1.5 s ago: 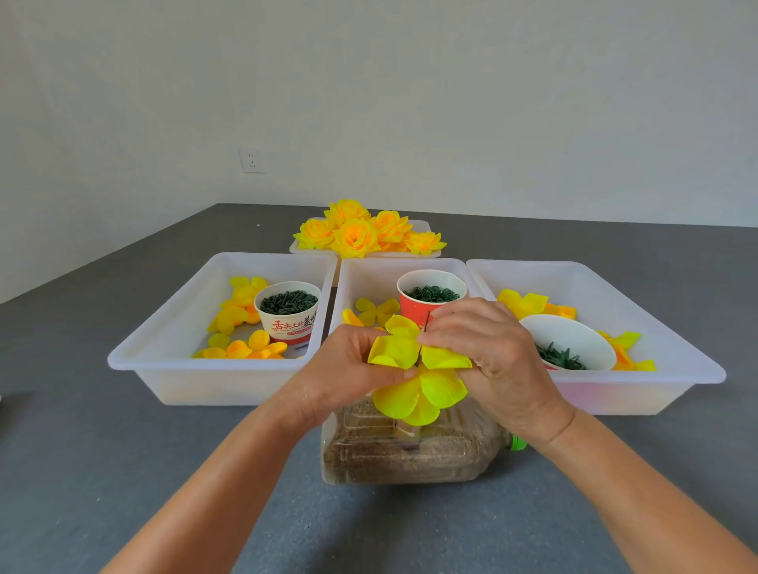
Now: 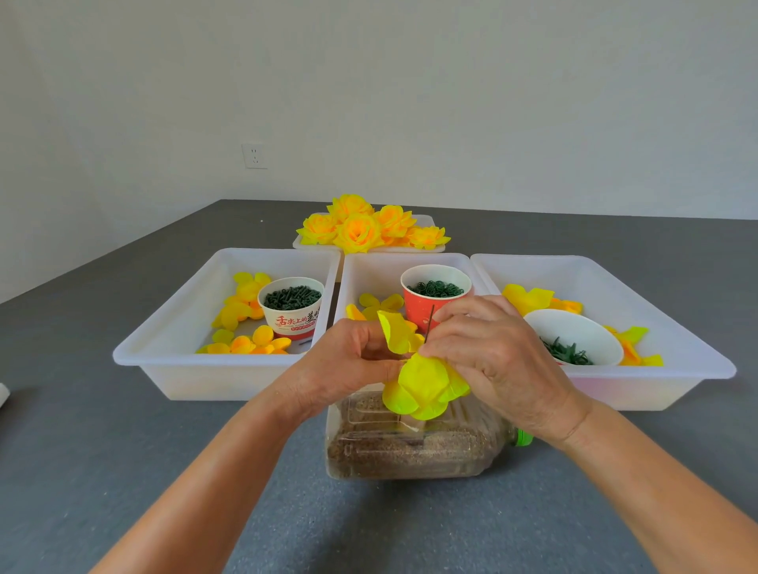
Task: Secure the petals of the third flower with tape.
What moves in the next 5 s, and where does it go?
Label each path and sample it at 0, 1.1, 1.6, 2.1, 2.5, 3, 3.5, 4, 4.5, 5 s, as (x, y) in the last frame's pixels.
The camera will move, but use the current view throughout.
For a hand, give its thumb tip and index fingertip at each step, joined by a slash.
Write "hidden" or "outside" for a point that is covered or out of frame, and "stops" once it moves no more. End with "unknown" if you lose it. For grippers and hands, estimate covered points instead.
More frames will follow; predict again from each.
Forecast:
left hand: (409, 367)/(423, 340) (406, 372)/(410, 354) (409, 358)/(419, 290) (407, 352)/(418, 344) (406, 355)/(413, 359) (409, 348)/(411, 354) (415, 340)/(413, 350) (416, 340)/(407, 364) (401, 362)/(417, 355) (431, 364)/(417, 349)
right hand: (435, 346)/(424, 351) (441, 347)/(428, 344) (440, 349)/(428, 352) (431, 352)/(430, 354) (433, 346)/(433, 355) (434, 343)/(435, 353) (439, 333)/(436, 347) (440, 335)/(445, 359) (438, 351)/(429, 358) (428, 359)/(426, 348)

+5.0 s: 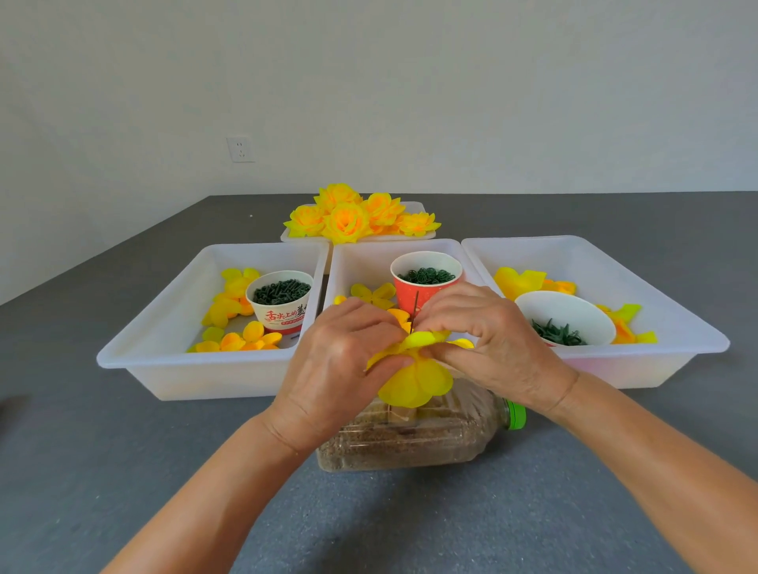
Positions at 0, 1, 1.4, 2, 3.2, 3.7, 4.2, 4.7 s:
yellow four-lobed fabric petal layer: (519, 281) (519, 281) (519, 281) (519, 281) (519, 281) (512, 278) (519, 247) (481, 233)
left hand: (417, 353)/(403, 337) (411, 379)/(399, 354) (400, 323)/(399, 353) (413, 343)/(406, 344) (415, 345)/(416, 354) stops
right hand: (415, 347)/(412, 337) (440, 343)/(419, 356) (436, 342)/(408, 354) (410, 348)/(405, 344) (523, 284)/(530, 285) (527, 276)/(531, 284) (524, 263)/(524, 265) (493, 248)/(507, 217)

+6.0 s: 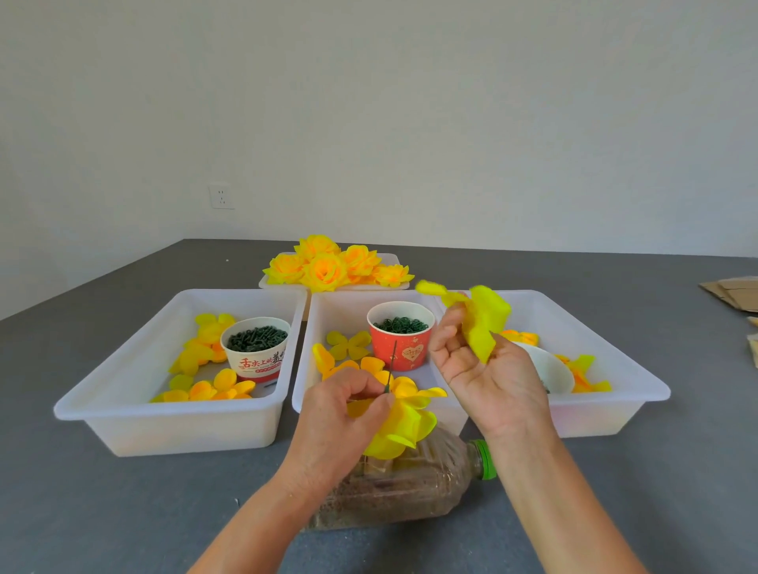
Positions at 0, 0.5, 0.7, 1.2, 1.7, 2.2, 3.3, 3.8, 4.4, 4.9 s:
yellow four-lobed fabric petal layer: (470, 310) (436, 303) (430, 320) (405, 343) (415, 329) (394, 337) (384, 343) (380, 352) (380, 362) (373, 385)
right hand: (464, 314)/(455, 298) (446, 343)/(431, 304) (429, 331)/(429, 322) (409, 352)/(405, 331) (411, 336)/(416, 336) (398, 336)/(398, 340) (394, 345)/(392, 339) (397, 345)/(389, 330) (399, 361)/(393, 341) (393, 376)/(385, 366)

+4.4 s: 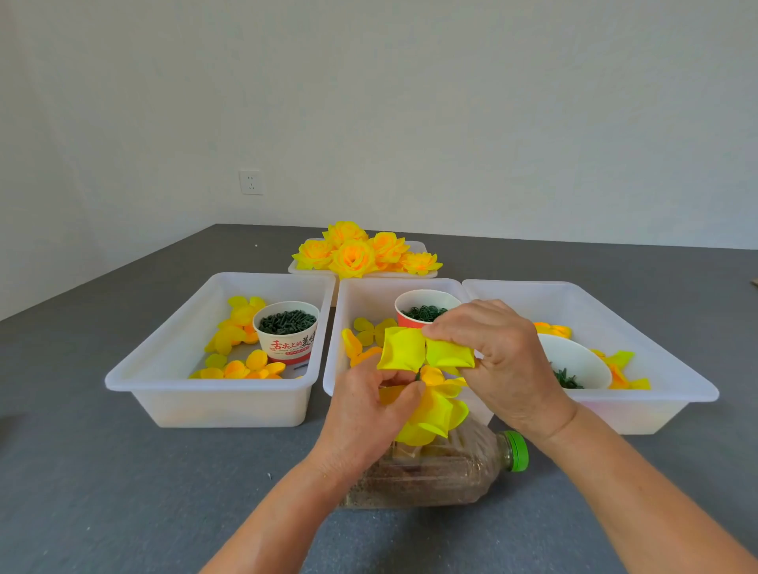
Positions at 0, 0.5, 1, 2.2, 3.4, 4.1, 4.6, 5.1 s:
yellow four-lobed fabric petal layer: (425, 348) (417, 366) (419, 379) (423, 386) (426, 396) (422, 388) hidden hidden
left hand: (427, 374)/(428, 376) (424, 380)/(430, 378) (396, 383)/(392, 351) (380, 387)/(404, 368) (392, 390)/(401, 391) (399, 357)/(419, 371) (420, 380)/(424, 376) (418, 381)/(419, 382)
right hand: (432, 348)/(427, 329) (426, 363)/(418, 353) (427, 370)/(416, 360) (421, 381)/(416, 366) (431, 393)/(420, 378) (441, 342)/(425, 372) (420, 391)/(416, 374) (421, 380)/(414, 373)

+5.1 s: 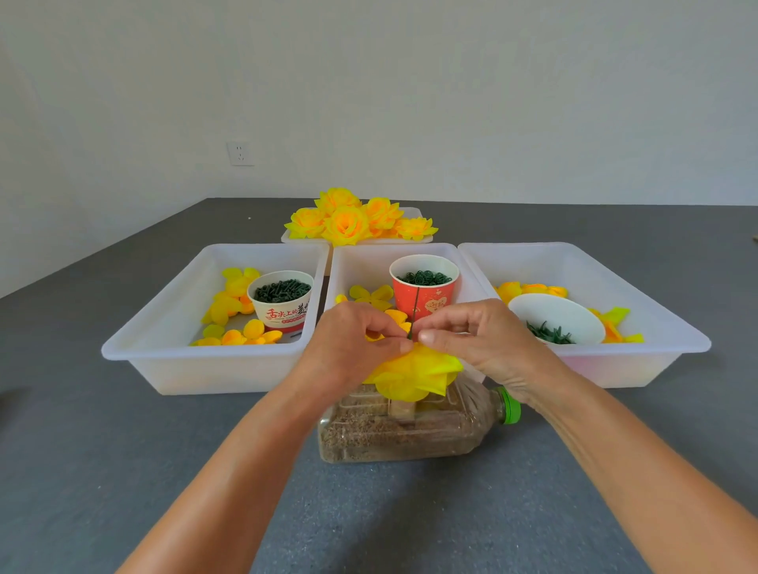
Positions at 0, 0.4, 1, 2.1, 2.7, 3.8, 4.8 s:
partly assembled yellow fabric flower: (413, 370) (408, 364) (400, 363) (400, 360) (399, 356) (404, 361) (406, 366)
left hand: (411, 339)/(413, 340) (339, 356)/(351, 344) (386, 357)/(377, 358) (384, 355)/(380, 360) (380, 355)/(375, 359) (381, 357)/(375, 362) (345, 312)/(347, 307)
right hand: (414, 338)/(406, 331) (437, 375)/(428, 346) (418, 359)/(409, 354) (389, 378)/(403, 350) (425, 356)/(421, 358) (402, 333)/(422, 345) (402, 349)/(403, 339)

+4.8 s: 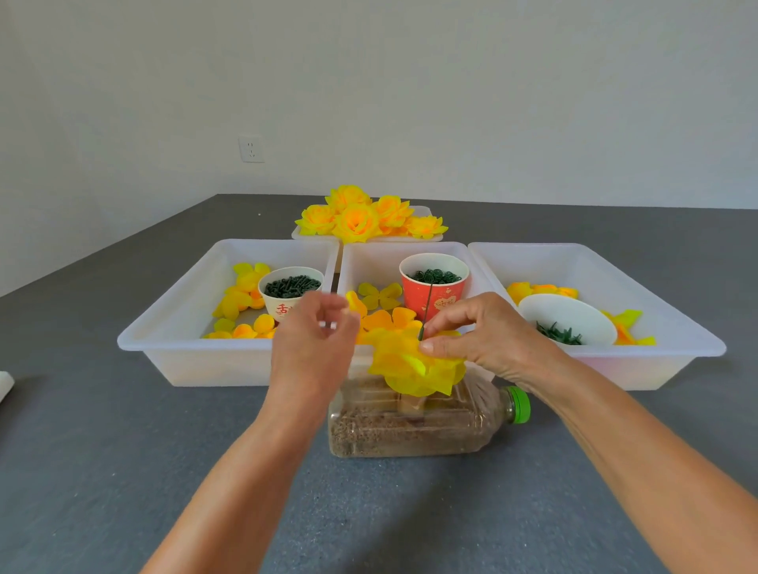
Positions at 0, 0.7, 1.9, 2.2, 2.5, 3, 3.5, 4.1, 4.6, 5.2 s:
yellow four-lobed fabric petal layer: hidden hidden (521, 283) (529, 241) (512, 227) (450, 246) (463, 264) (461, 290) (447, 264) (428, 282)
left hand: (357, 308)/(359, 303) (432, 338)/(432, 338) (431, 339)/(424, 343) stops
right hand: (413, 345)/(415, 336) (435, 343)/(436, 333) (525, 280)/(529, 266) (537, 239)/(541, 237) (514, 227)/(518, 218) (455, 245)/(465, 236) (495, 250)/(478, 262) (478, 302)/(487, 293) (450, 265)/(449, 257) (429, 285)/(429, 270)

